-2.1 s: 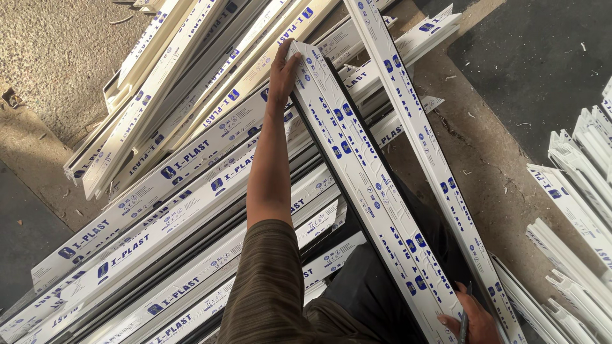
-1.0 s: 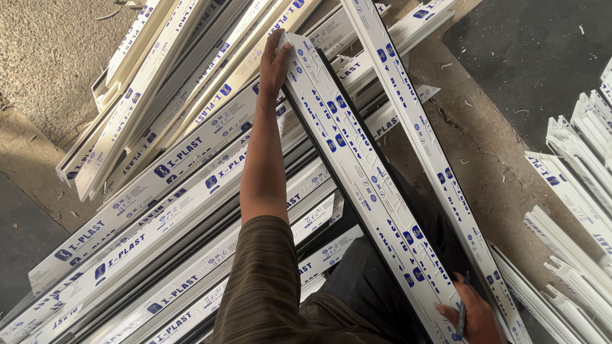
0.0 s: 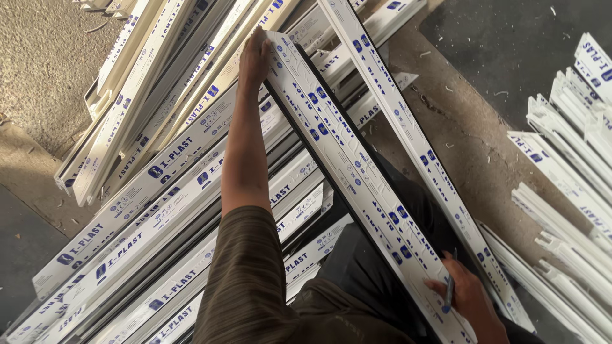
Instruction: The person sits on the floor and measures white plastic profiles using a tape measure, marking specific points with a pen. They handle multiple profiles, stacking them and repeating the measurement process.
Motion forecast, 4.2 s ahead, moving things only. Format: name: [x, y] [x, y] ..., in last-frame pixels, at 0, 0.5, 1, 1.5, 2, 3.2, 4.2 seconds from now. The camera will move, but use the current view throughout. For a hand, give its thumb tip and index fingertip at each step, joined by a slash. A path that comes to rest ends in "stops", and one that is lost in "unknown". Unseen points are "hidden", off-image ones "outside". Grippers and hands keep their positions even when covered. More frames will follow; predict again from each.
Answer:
pair of white plastic profiles: [366, 185] [402, 282] [435, 332] [396, 293] [429, 324] [429, 323] [419, 316]
marker pen with blue end: [450, 284] [447, 302] outside outside outside outside outside
left hand: [273, 26]/[259, 7] [385, 275]/[412, 242] [367, 286]/[409, 255] [361, 271]/[403, 249] [356, 264]/[402, 244] [355, 264]/[399, 241] [362, 277]/[401, 247]
right hand: [428, 282]/[441, 261] [424, 306]/[442, 282] outside outside outside outside outside

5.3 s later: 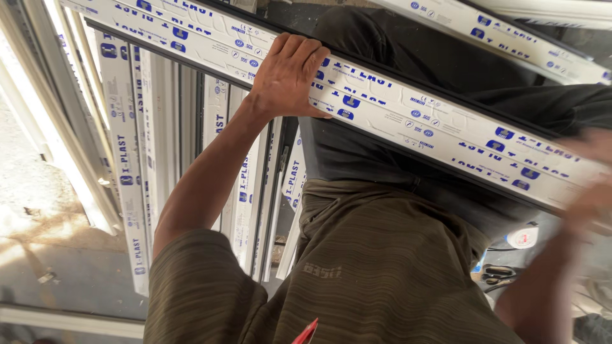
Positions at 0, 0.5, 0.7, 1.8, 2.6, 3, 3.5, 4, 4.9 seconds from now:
pair of white plastic profiles: [368, 100] [373, 90] [356, 65] [374, 95] [375, 97] [375, 98] [374, 97] [371, 94] [367, 97]
white plastic profile: [430, 11] [430, 11] [430, 11] [430, 11] [430, 11] [430, 11] [430, 11] [430, 11] outside
marker pen with blue end: hidden [409, 107] [422, 74] [394, 108] [392, 109] [393, 112] [392, 110] [411, 117] [456, 28]
left hand: [329, 114]/[323, 49] [339, 107]/[336, 46] [349, 93]/[347, 27] [334, 110]/[324, 43] [335, 111]/[324, 45] [335, 111]/[324, 44] [337, 111]/[324, 44] [331, 111]/[323, 44] [336, 117]/[327, 48]

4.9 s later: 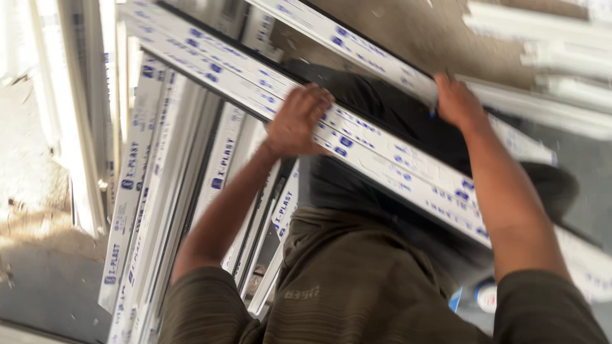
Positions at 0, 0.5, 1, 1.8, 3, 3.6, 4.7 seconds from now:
pair of white plastic profiles: [359, 145] [360, 139] [379, 139] [387, 146] [402, 104] outside hidden
white plastic profile: [368, 55] [356, 33] [301, 127] [385, 175] [388, 126] outside hidden
marker pen with blue end: [435, 103] [519, 106] [469, 205] hidden hidden outside hidden
left hand: [330, 156]/[330, 99] [380, 189]/[387, 182] [375, 167]/[396, 162] [340, 157]/[376, 157] [348, 91]/[387, 89] outside outside
right hand: [433, 94]/[433, 73] [478, 111]/[513, 84] [446, 208]/[472, 182] [576, 280]/[568, 247] [533, 243]/[541, 221] outside outside

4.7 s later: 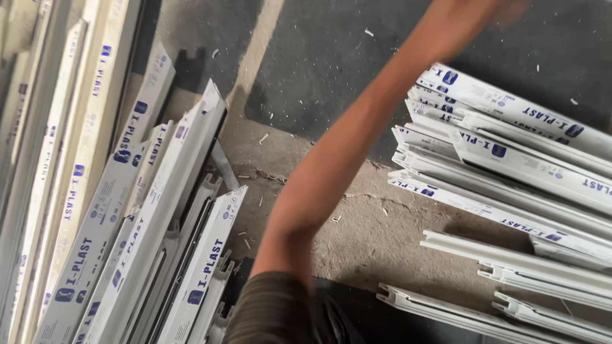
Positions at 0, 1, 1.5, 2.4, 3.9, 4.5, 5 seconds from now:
white plastic profile: [478, 322] [478, 322] [478, 322] outside outside outside outside
left hand: [504, 8]/outside outside/[319, 342] outside [412, 338]/[420, 309] outside outside outside
right hand: [518, 160]/[543, 133] outside outside outside outside outside outside

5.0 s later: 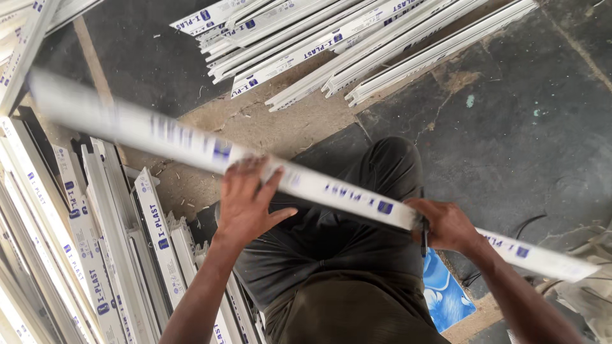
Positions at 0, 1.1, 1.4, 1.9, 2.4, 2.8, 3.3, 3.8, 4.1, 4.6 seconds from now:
marker pen with blue end: [424, 229] [325, 180] stops
white plastic profile: [306, 183] [427, 196] stops
white plastic profile: [330, 43] [330, 43] [351, 19] [353, 29] [360, 40] [360, 53] [368, 50] stops
short white plastic profile: hidden hidden hidden [296, 25] [296, 25] [296, 25] [296, 30] [304, 68] [299, 58] [299, 58]
left hand: [290, 214]/[274, 174] [262, 87]/[247, 70] [262, 88]/[251, 77] [264, 101]/[258, 71] [273, 116]/[273, 104] [275, 118]/[290, 103] [272, 62]/[264, 39] [267, 92]/[270, 80] [279, 73]/[273, 57] [269, 55]/[266, 57]
right hand: [418, 229]/[409, 201] [314, 182]/[315, 172] stops

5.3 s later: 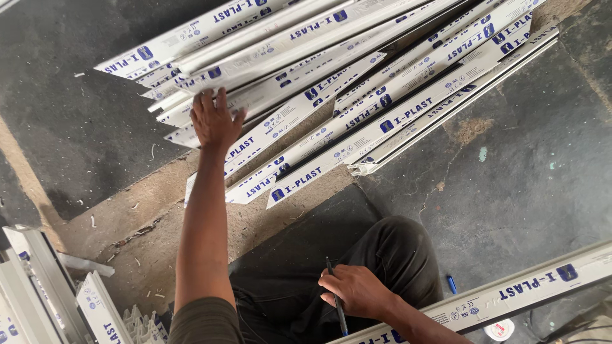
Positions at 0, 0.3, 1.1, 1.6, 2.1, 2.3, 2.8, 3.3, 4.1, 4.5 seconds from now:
marker pen with blue end: [337, 296] [337, 296] [336, 298] [335, 296] [330, 301] [330, 307] [329, 307] [406, 181] [442, 194] hidden
white plastic profile: [301, 34] [307, 33] [333, 53] [338, 62] [379, 101] [382, 102] [380, 102] [397, 102] [433, 157] [437, 167]
left hand: [245, 106]/[221, 79] [249, 86]/[227, 49] [260, 134]/[259, 83] [274, 149]/[257, 122] [334, 205]/[313, 167] [340, 210]/[320, 173] [330, 225]/[309, 179] [334, 241]/[310, 191] [303, 268]/[299, 228] [313, 261]/[311, 215]
right hand: [323, 298]/[323, 282] [325, 298]/[324, 282] [323, 298]/[324, 285] [323, 298]/[325, 286] [321, 300]/[328, 293] [321, 302]/[329, 294] [320, 301]/[328, 292] [405, 167]/[412, 166] [452, 167]/[431, 157] [445, 168]/[448, 175]

